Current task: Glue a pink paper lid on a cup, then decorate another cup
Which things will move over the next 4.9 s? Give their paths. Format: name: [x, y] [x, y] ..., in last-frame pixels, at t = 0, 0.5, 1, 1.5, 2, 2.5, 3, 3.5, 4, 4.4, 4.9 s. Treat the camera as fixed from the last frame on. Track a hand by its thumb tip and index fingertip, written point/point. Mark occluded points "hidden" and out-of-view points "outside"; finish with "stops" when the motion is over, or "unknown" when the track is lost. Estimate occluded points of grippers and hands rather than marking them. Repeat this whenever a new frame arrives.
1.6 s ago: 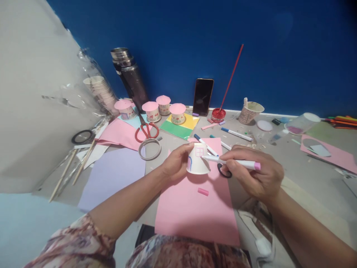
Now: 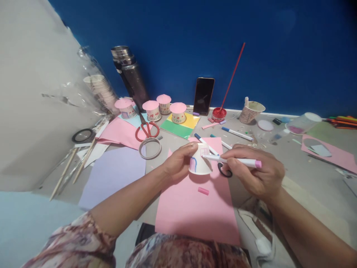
white marker with pink end: [231, 161] [232, 161] [234, 158] [233, 160] [233, 161] [235, 158] [237, 157] [237, 157] [242, 154] [234, 158] [234, 158]
right hand: [228, 159]/[221, 161] [229, 160]/[221, 162] [229, 157]/[222, 157] [230, 159]/[222, 160] [228, 161]/[221, 163] [230, 157]/[224, 157] [231, 156]/[225, 157] [234, 154]/[226, 157] [239, 150]/[231, 152] [229, 159]/[223, 157] [230, 156]/[224, 159]

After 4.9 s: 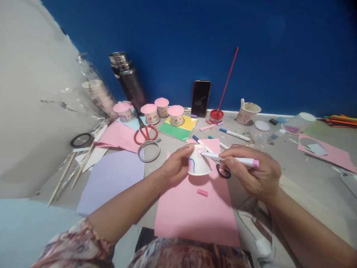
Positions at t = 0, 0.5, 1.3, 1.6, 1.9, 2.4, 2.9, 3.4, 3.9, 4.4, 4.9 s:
white paper cup with door and window drawings: [199, 160] [199, 160] [199, 162] [199, 163] [199, 162] [199, 158] [195, 150] [221, 167] [221, 176] [203, 148] [199, 147]
white marker with pink end: [230, 159] [232, 157] [235, 156] [232, 156] [231, 161] [244, 145] [219, 147] [226, 142] [226, 151] [284, 123] [247, 116]
left hand: [196, 145]/[202, 147] [195, 146]/[201, 148] [197, 147]/[203, 149] [197, 148]/[203, 150] [196, 147]/[203, 149] [194, 143]/[203, 145] [184, 137]/[198, 139] [194, 151]/[216, 156] [207, 188]/[230, 151] [198, 165]/[196, 135] [199, 159]/[192, 135]
right hand: [227, 158]/[220, 160] [229, 155]/[223, 159] [231, 155]/[225, 157] [228, 156]/[223, 158] [227, 159]/[222, 165] [235, 148]/[229, 144] [213, 154]/[211, 157] [225, 148]/[227, 149] [220, 157]/[219, 155] [282, 121]/[267, 120] [266, 102]/[250, 113]

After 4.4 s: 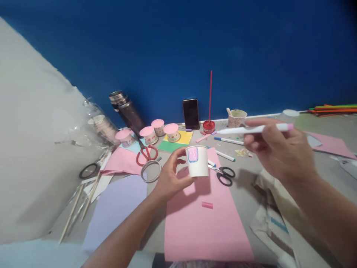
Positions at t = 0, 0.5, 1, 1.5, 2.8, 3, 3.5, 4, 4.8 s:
white marker with pink end: [254, 130] [232, 124] [230, 148] [225, 159] [225, 162] [226, 162] [226, 162] [226, 163] [227, 166]
left hand: [195, 177]/[189, 149] [196, 172]/[187, 150] [194, 174]/[186, 153] [198, 176]/[188, 155] [198, 179]/[190, 155] stops
right hand: [251, 128]/[242, 128] [243, 110]/[235, 121] [232, 141]/[229, 146] [219, 161]/[218, 161] [220, 159]/[219, 164] [221, 160]/[220, 164] [221, 161]/[220, 164] [221, 162]/[220, 167] [221, 164]/[221, 170]

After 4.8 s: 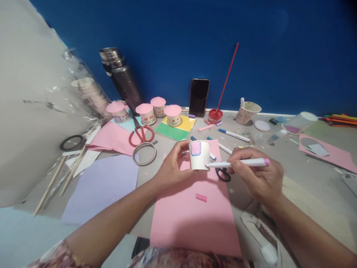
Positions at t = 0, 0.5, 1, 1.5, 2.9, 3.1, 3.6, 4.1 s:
white marker with pink end: [238, 164] [239, 160] [239, 160] [238, 161] [242, 160] [243, 159] [245, 159] [246, 160]
right hand: [231, 160]/[229, 167] [232, 157]/[230, 163] [232, 156]/[230, 162] [231, 158]/[229, 165] [235, 156]/[232, 161] [235, 156]/[232, 161] [237, 155]/[235, 161] [237, 157]/[235, 162]

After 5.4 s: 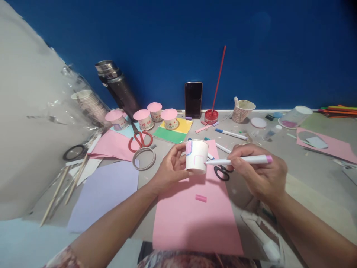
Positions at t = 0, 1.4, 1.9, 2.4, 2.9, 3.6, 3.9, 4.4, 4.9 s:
white marker with pink end: [239, 161] [233, 166] [235, 164] [239, 161] [240, 160] [241, 159] stops
right hand: [231, 158]/[229, 166] [223, 165]/[222, 168] [227, 161]/[225, 167] [231, 157]/[229, 165] [233, 156]/[231, 165] [233, 155]/[231, 162] stops

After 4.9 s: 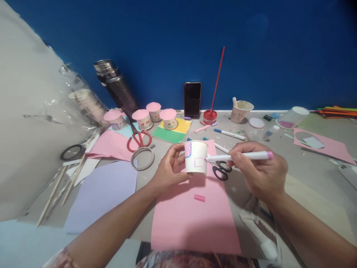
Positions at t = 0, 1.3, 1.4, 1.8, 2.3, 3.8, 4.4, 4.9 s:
white marker with pink end: [239, 157] [239, 158] [239, 158] [236, 160] [234, 160] [236, 160] [234, 163] [234, 165]
right hand: [232, 152]/[230, 159] [231, 153]/[229, 160] [230, 153]/[228, 160] [228, 156]/[226, 164] [226, 156]/[224, 163] [227, 157]/[225, 164] [227, 157]/[225, 165] [226, 161]/[225, 168]

